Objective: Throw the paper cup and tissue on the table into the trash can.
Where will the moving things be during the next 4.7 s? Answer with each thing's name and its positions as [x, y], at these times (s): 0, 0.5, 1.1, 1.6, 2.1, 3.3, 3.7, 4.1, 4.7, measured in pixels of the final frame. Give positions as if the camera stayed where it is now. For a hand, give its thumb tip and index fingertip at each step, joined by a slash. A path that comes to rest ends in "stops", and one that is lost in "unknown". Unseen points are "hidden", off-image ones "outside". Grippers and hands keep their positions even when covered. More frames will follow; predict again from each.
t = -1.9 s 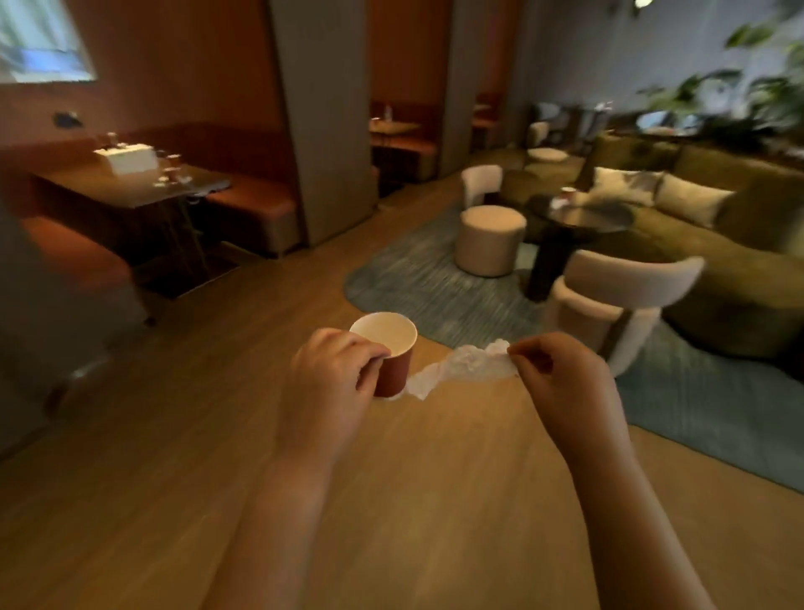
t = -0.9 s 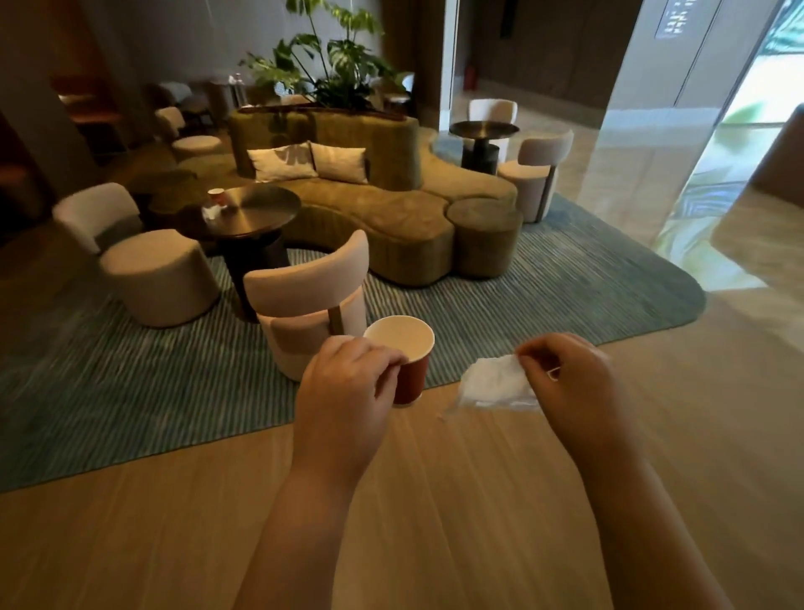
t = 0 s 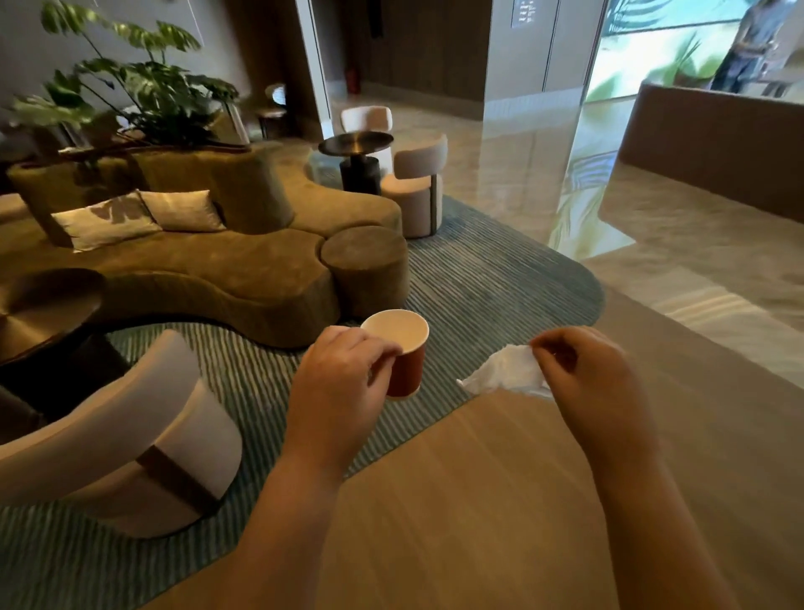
red paper cup: [400, 351] [471, 243] [482, 170] [512, 128] [498, 118] [484, 84] [463, 85] [450, 81] [432, 89]
white tissue: [507, 372] [537, 274] [524, 194] [547, 139] [522, 127] [504, 86] [481, 89] [466, 81] [446, 88]
left hand: [388, 366]/[390, 346] [464, 246]/[466, 239] [479, 173]/[480, 167] [510, 130]/[511, 126] [495, 119]/[497, 115] [482, 85]/[483, 83] [462, 87]/[462, 85] [449, 83]/[449, 80] [432, 90]/[431, 89]
right hand: [537, 351]/[527, 345] [552, 254]/[548, 248] [533, 180]/[531, 177] [551, 131]/[548, 130] [527, 121]/[525, 119] [505, 85]/[503, 82] [483, 86]/[481, 85] [467, 79]/[466, 78] [445, 86]/[444, 86]

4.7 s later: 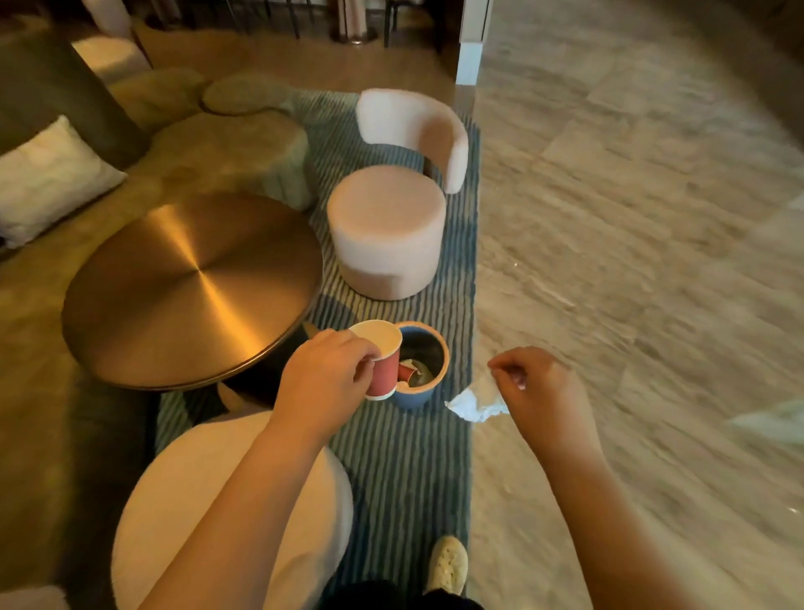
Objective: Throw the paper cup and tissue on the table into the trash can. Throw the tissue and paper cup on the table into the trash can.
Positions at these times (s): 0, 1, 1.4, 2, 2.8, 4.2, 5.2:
red paper cup: [379, 357] [384, 316] [393, 329] [396, 324] hidden hidden hidden
white tissue: [477, 401] [420, 315] [418, 329] [410, 324] hidden hidden hidden
left hand: [369, 367]/[375, 355] [382, 332]/[384, 326] [393, 346]/[395, 338] [396, 328]/[392, 320] [236, 139]/[154, 86] unknown
right hand: [499, 369]/[487, 369] [429, 303]/[424, 306] [424, 321]/[420, 325] [421, 310]/[419, 309] [281, 139]/[237, 59] unknown

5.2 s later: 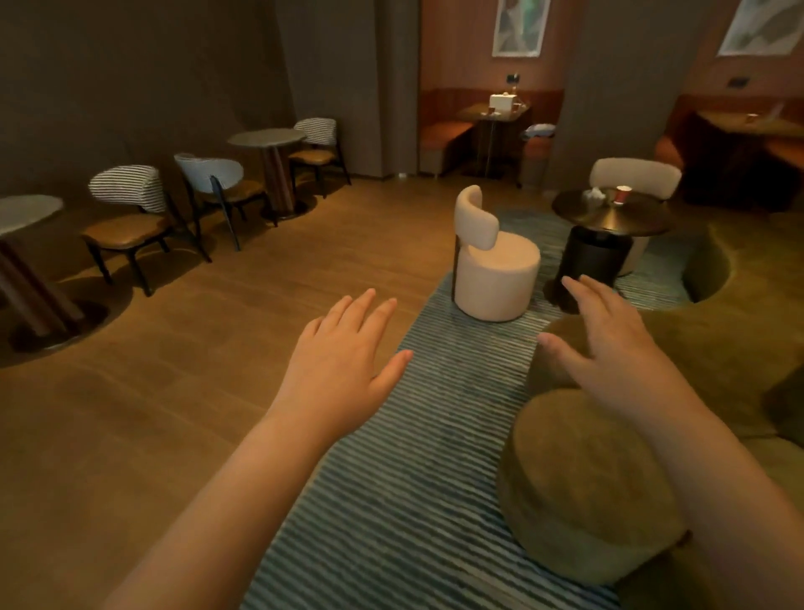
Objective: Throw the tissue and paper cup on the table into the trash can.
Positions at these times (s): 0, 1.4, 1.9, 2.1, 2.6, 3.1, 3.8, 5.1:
red paper cup: [622, 195] [622, 195] [622, 195] [622, 195] [622, 195] [622, 195] [622, 195] [621, 177]
crumpled translucent white tissue: [594, 195] [594, 195] [594, 195] [594, 195] [594, 195] [594, 195] [594, 195] [602, 173]
left hand: [412, 346]/[396, 287] [476, 157]/[479, 146] [523, 150]/[529, 141] [544, 140]/[548, 131] [573, 146]/[576, 139] [597, 145]/[600, 140] [596, 181]/[594, 180] [600, 164]/[599, 164]
right hand: [534, 331]/[562, 270] [507, 168]/[527, 156] [550, 169]/[568, 162] [574, 160]/[591, 154] [605, 167]/[619, 162] [634, 160]/[644, 157] [624, 183]/[626, 180] [624, 173]/[624, 172]

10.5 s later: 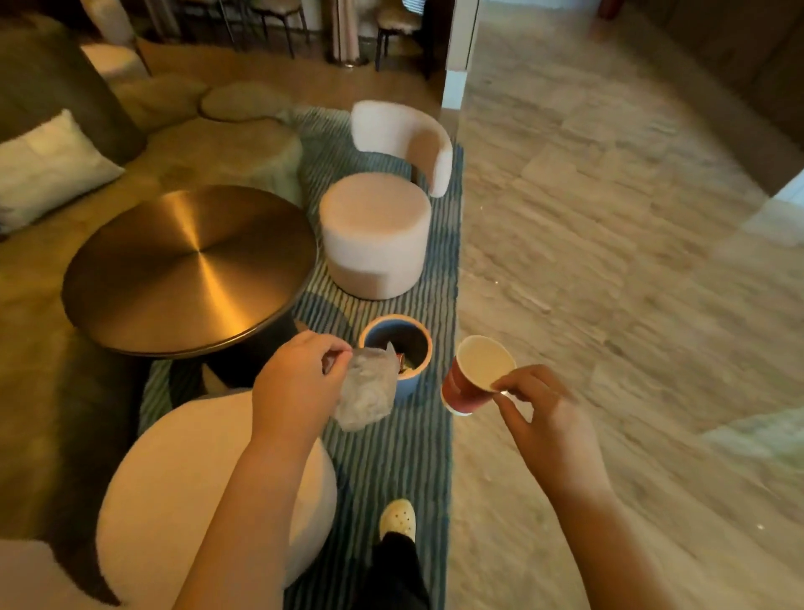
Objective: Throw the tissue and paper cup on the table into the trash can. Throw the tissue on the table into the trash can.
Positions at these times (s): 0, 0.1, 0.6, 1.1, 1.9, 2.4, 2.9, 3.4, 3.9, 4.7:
red paper cup: [476, 374] [464, 331] [442, 267] [424, 276] [400, 330] [397, 273] hidden hidden hidden hidden
crumpled translucent white tissue: [366, 386] [372, 336] [387, 268] [392, 280] [380, 329] hidden hidden hidden hidden hidden
left hand: [346, 349]/[349, 344] [352, 312]/[355, 309] [371, 254]/[373, 253] [378, 278]/[380, 279] [377, 330]/[376, 327] [378, 246]/[368, 243] [303, 115]/[248, 81] unknown
right hand: [496, 403]/[494, 388] [484, 354]/[481, 342] [458, 279]/[451, 274] [439, 278]/[433, 277] [407, 333]/[404, 331] [393, 252]/[394, 239] [331, 137]/[300, 94] [58, 354]/outside unknown

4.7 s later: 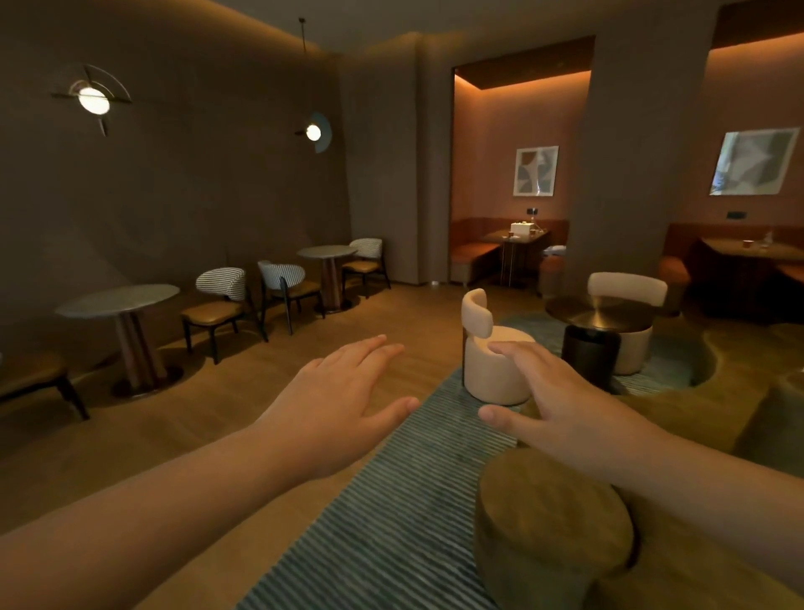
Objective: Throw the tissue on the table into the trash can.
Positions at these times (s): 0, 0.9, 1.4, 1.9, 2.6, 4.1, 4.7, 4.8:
left hand: [424, 394]/[415, 330] [329, 276]/[330, 257] [363, 249]/[363, 236] [365, 239]/[365, 234] [385, 230]/[387, 225] [425, 219]/[426, 214] [447, 216]/[448, 211] [450, 216]/[450, 212]
right hand: [473, 405]/[479, 334] [347, 284]/[355, 260] [377, 254]/[383, 236] [379, 248]/[384, 235] [396, 234]/[402, 225] [429, 223]/[434, 216] [453, 217]/[457, 212] [454, 218]/[459, 213]

